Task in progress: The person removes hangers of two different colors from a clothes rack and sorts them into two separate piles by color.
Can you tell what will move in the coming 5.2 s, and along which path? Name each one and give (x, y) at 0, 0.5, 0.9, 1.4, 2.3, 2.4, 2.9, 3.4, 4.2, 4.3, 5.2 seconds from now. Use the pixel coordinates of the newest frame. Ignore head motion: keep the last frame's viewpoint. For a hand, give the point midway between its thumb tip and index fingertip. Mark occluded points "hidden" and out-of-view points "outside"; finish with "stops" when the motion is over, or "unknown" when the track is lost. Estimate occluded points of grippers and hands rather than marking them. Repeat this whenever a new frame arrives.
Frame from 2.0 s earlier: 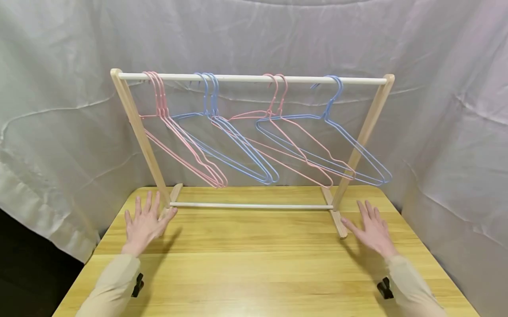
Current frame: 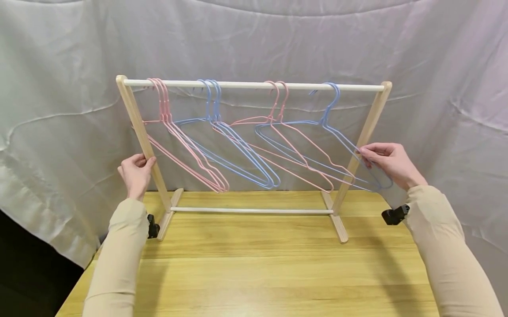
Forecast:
blue wire hanger: (327, 125) (328, 124) (336, 120) (346, 118) (358, 131) (360, 135) (373, 154) (394, 173) (424, 193) (427, 194) (407, 207)
right hand: (359, 152) (359, 151) (365, 151) (374, 155) (379, 172) (380, 177) (384, 196) (393, 213) (403, 229) (404, 231) (403, 243)

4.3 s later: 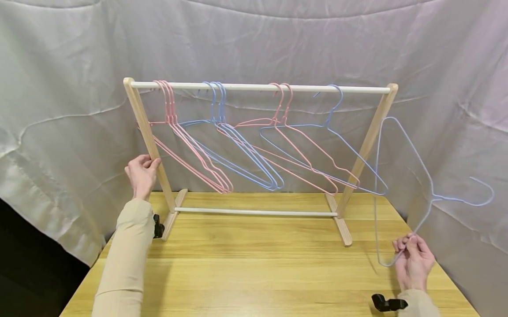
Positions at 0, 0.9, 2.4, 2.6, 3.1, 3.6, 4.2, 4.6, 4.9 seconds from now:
blue wire hanger: (433, 197) (413, 211) (389, 228) (388, 230) stops
right hand: (410, 235) (409, 247) (397, 258) (394, 262) (396, 264) (395, 263) (398, 200) (362, 164) (360, 162)

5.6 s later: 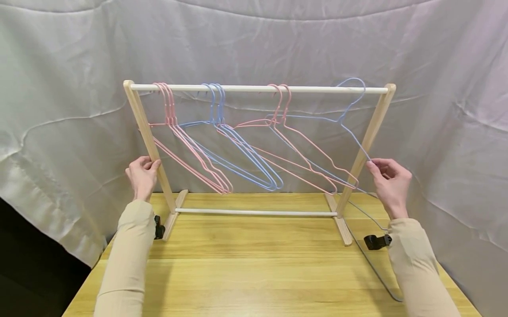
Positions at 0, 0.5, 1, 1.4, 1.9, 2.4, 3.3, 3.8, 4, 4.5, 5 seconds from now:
blue wire hanger: (341, 122) (360, 121) (391, 147) (415, 169) (435, 186) (447, 196) (410, 205) (397, 209) (396, 210) (394, 212) (393, 220)
right hand: (370, 163) (382, 169) (397, 196) (408, 217) (418, 230) (424, 238) (408, 248) (401, 251) (400, 252) stops

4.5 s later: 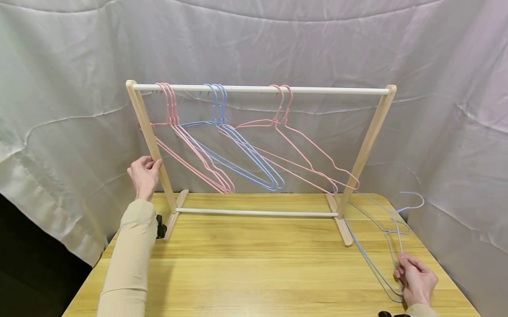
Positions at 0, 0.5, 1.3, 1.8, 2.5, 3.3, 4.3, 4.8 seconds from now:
blue wire hanger: (395, 212) (393, 220) (389, 228) stops
pink wire hanger: (286, 125) (286, 125) (286, 125) (286, 125) (286, 125) (285, 125) (291, 118) (300, 117)
right hand: (400, 254) (397, 253) (395, 259) (396, 259) (390, 205) (325, 158) (331, 157) (339, 158)

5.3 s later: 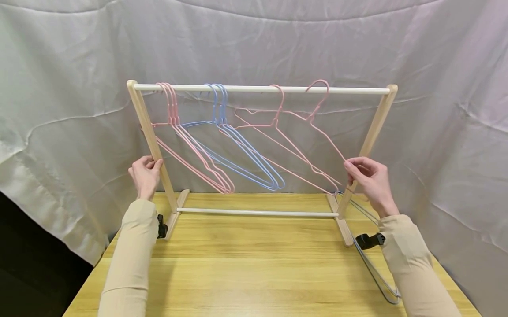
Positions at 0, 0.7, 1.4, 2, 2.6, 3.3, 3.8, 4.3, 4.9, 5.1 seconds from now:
pink wire hanger: (310, 122) (297, 162) (280, 190) (268, 214) (261, 231) (257, 244) stops
right hand: (346, 166) (335, 195) (319, 216) (308, 234) (302, 246) (300, 257) (301, 260) (302, 262) (301, 258) (311, 229)

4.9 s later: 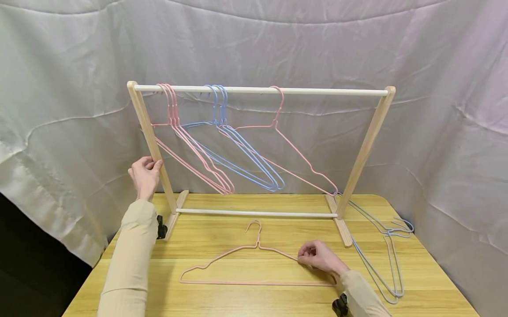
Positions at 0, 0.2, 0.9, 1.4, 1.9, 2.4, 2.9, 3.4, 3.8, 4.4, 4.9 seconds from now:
pink wire hanger: (275, 127) (275, 127) (274, 127) (277, 125) (286, 123) (288, 147) (283, 179) (275, 211) (266, 229) (262, 244) (261, 246)
right hand: (300, 258) (310, 229) (303, 156) (303, 155) (312, 159) (314, 180) (308, 205) (301, 232) (295, 246) (292, 255) (293, 259)

